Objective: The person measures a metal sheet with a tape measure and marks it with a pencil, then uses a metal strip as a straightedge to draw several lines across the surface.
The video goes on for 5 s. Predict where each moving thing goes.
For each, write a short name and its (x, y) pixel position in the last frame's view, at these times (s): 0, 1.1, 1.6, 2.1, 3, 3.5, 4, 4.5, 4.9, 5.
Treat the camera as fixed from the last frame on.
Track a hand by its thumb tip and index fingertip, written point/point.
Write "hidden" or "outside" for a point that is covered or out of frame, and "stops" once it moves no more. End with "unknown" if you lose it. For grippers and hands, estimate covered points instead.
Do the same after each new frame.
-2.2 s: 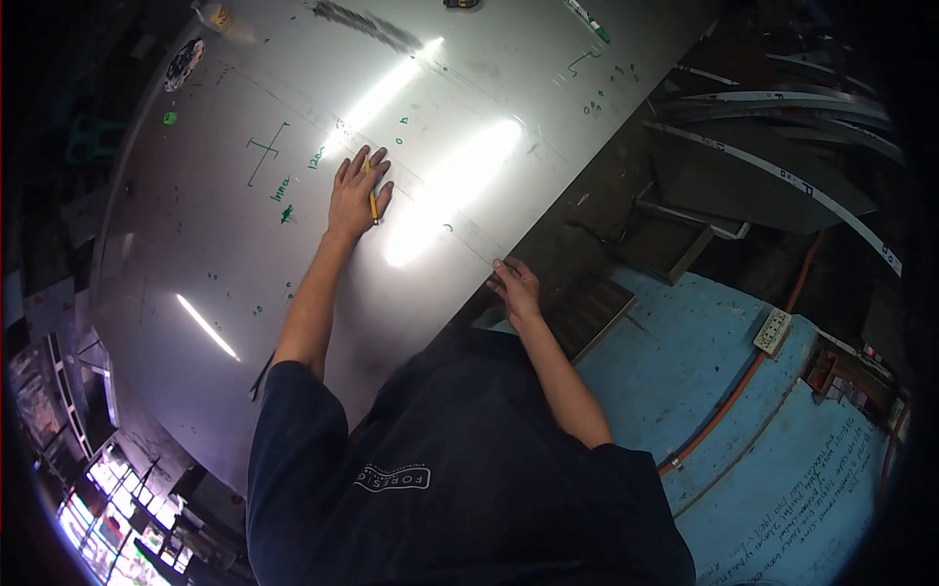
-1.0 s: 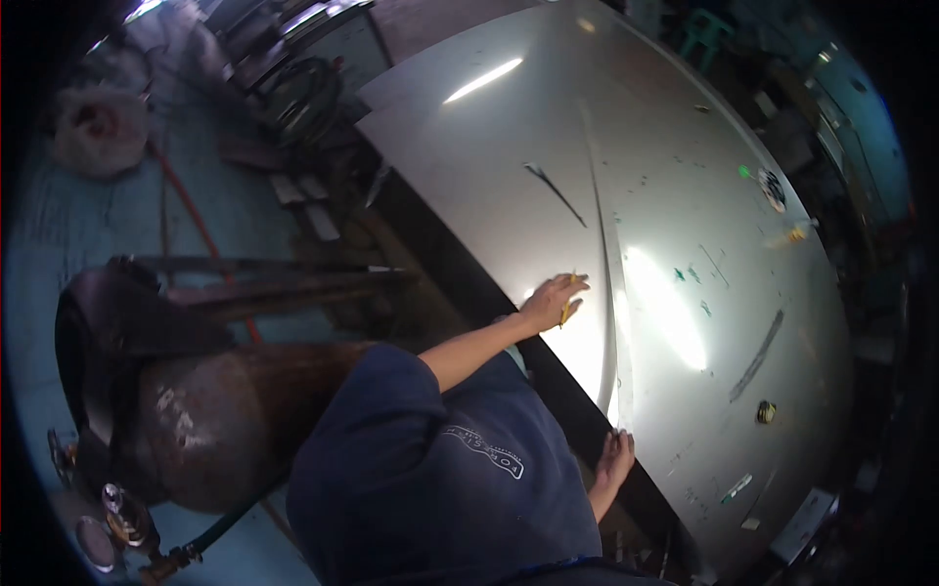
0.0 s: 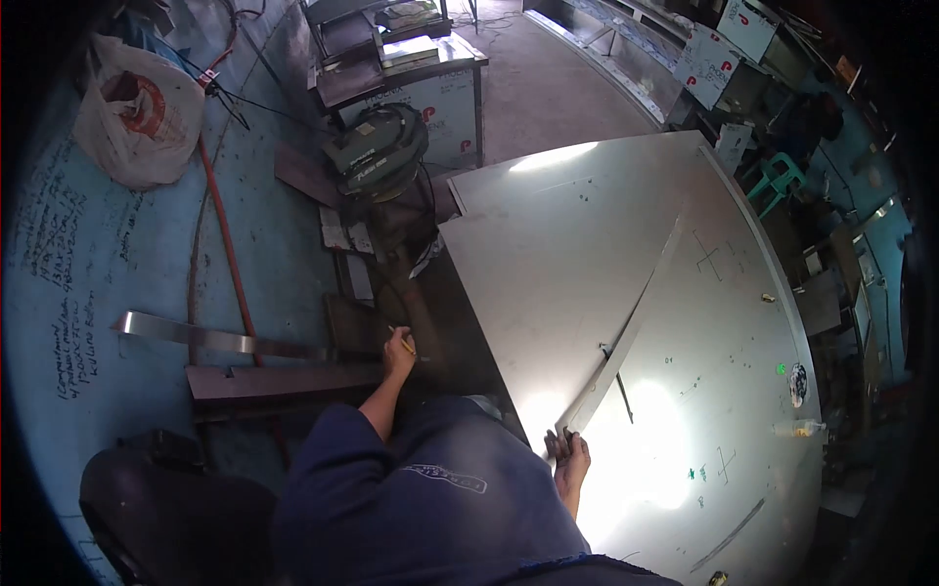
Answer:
long steel ruler: (631, 330) (608, 254) (587, 262) (565, 216) (567, 201) (550, 197) stops
yellow pencil: (401, 335) (470, 159) (520, 160) (524, 203) (522, 197) stops
left hand: (410, 338)/(408, 330) (482, 159)/(487, 153) (534, 169)/(543, 164) (521, 214)/(534, 219) (515, 206)/(528, 214) (515, 201)/(524, 208) stops
right hand: (578, 434)/(572, 434) (498, 313)/(491, 316) (495, 303)/(495, 315) (436, 247)/(435, 257) (446, 242)/(442, 254) stops

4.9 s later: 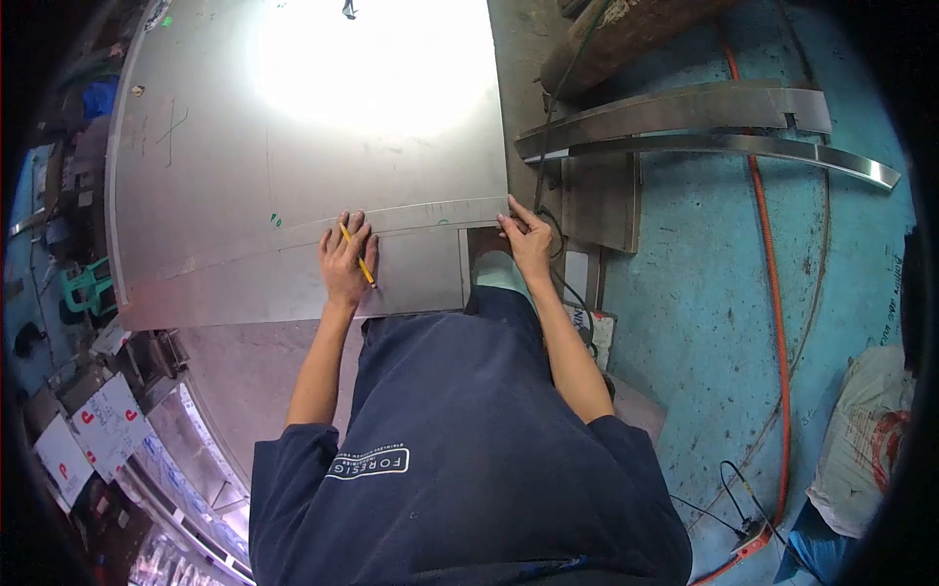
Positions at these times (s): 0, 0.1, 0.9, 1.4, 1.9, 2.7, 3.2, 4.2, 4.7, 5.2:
yellow pencil: (358, 255) (359, 255) (358, 254) (359, 257) (353, 259) (358, 258) (357, 257) (397, 227) (466, 198) (468, 195)
left hand: (371, 238)/(368, 225) (371, 238)/(368, 225) (371, 238)/(367, 223) (370, 239)/(367, 224) (366, 241)/(360, 225) (373, 242)/(368, 222) (373, 242)/(369, 222) (423, 195)/(429, 184) (498, 189)/(482, 194) (499, 188)/(483, 193)

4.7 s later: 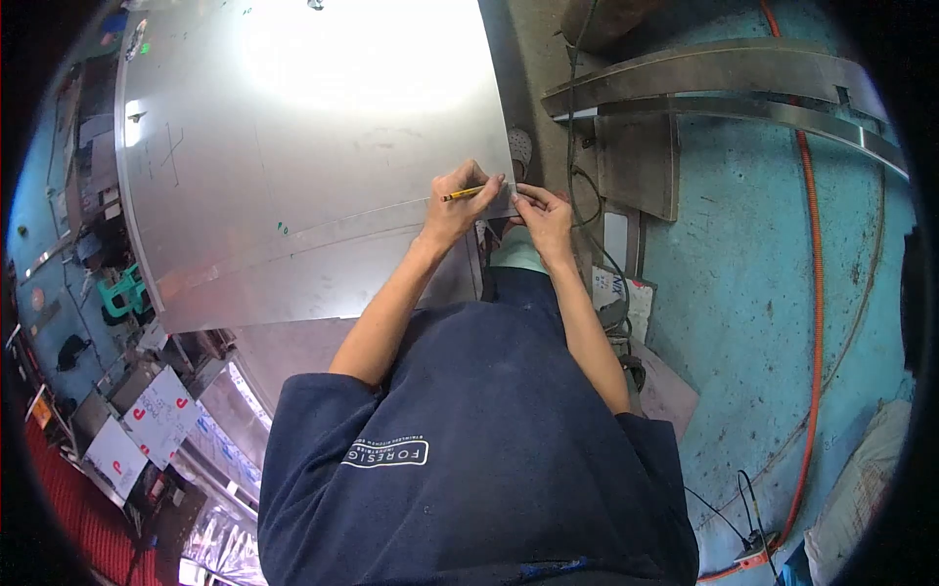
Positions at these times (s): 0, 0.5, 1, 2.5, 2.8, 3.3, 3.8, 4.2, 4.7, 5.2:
yellow pencil: (465, 192) (468, 189) (450, 181) (411, 188) (409, 199) (413, 196) (393, 199) (396, 201) (383, 203) (387, 199)
left hand: (500, 179)/(484, 185) (501, 178)/(485, 183) (484, 161)/(472, 168) (437, 160)/(426, 171) (443, 184)/(428, 196) (444, 183)/(429, 194) (425, 181)/(412, 193) (428, 188)/(415, 200) (417, 191)/(405, 201) (420, 191)/(407, 200)

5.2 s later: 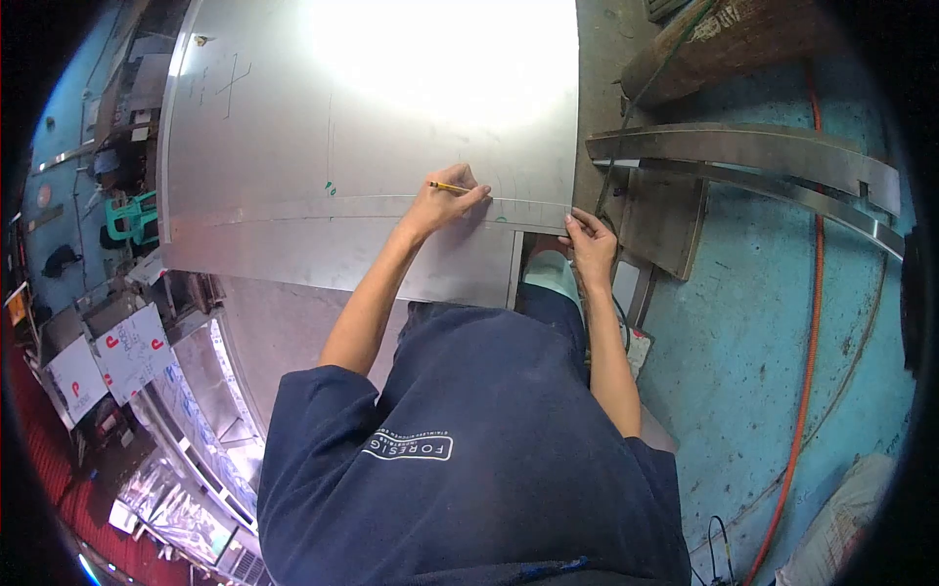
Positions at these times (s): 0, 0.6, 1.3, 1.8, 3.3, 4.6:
long steel ruler: (383, 207) (381, 205) (373, 205) (368, 201) (331, 195) (278, 141)
yellow pencil: (450, 188) (444, 187) (381, 205) (345, 312) (402, 216) (395, 171)
left hand: (485, 189)/(469, 194) (478, 185)/(461, 192) (403, 171)/(397, 177) (332, 287)/(343, 277) (404, 191)/(405, 198) (381, 140)/(381, 165)
right hand: (568, 216)/(569, 209) (566, 216)/(568, 209) (566, 215)/(568, 210) (576, 213)/(584, 212) (654, 109)/(641, 105) outside

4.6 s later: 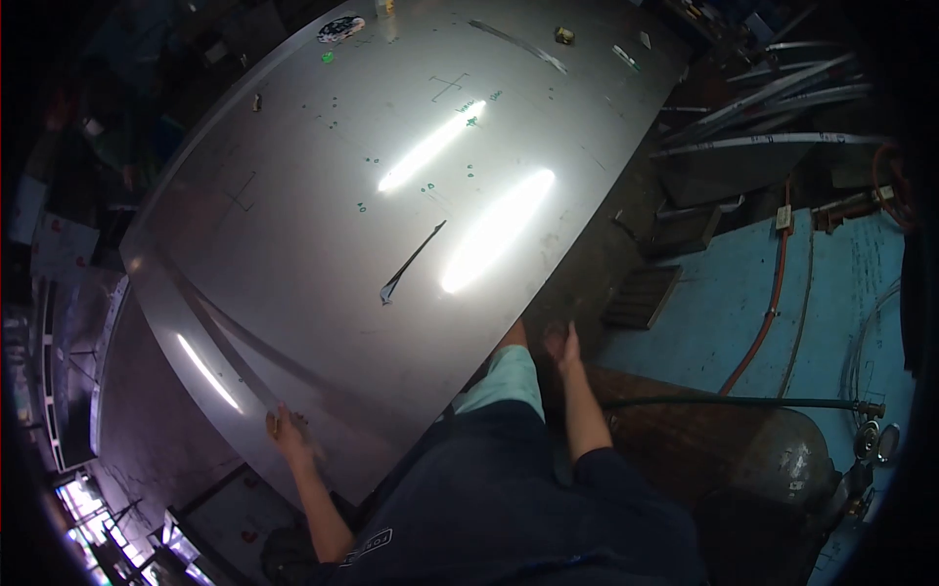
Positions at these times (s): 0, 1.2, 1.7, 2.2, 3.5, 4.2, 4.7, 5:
long steel ruler: (223, 340) (533, 107) (549, 102) (552, 96) (560, 97) (545, 99) stops
yellow pencil: (277, 423) (537, 128) (517, 91) (520, 84) (525, 80) (623, 135) stops
left hand: (279, 403)/(274, 405) (546, 124)/(538, 115) (533, 95)/(521, 83) (533, 84)/(521, 71) (536, 75)/(524, 65) (638, 143)/(625, 139) stops
right hand: (571, 318)/(551, 322) (628, 180)/(626, 181) (631, 174)/(628, 177) (626, 166)/(623, 169) stops

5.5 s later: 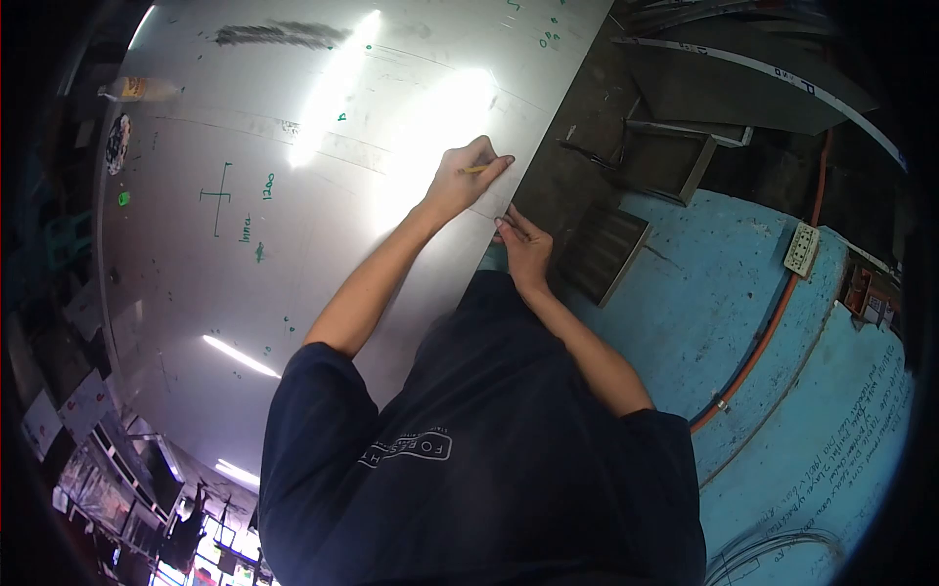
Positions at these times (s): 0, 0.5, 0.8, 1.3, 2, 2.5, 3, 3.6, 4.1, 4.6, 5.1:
yellow pencil: (478, 168) (456, 158) (452, 159) (455, 159) (437, 150) (428, 155) (426, 165) (432, 160) (413, 157) (415, 155) (407, 152)
left hand: (512, 162)/(491, 167) (487, 166)/(462, 169) (477, 163)/(455, 167) (482, 154)/(459, 155) (461, 158)/(440, 161) (461, 157)/(439, 164) (457, 162)/(432, 167) (462, 155)/(441, 161) (444, 158)/(421, 164) (448, 140)/(427, 148) (436, 151)/(414, 159)

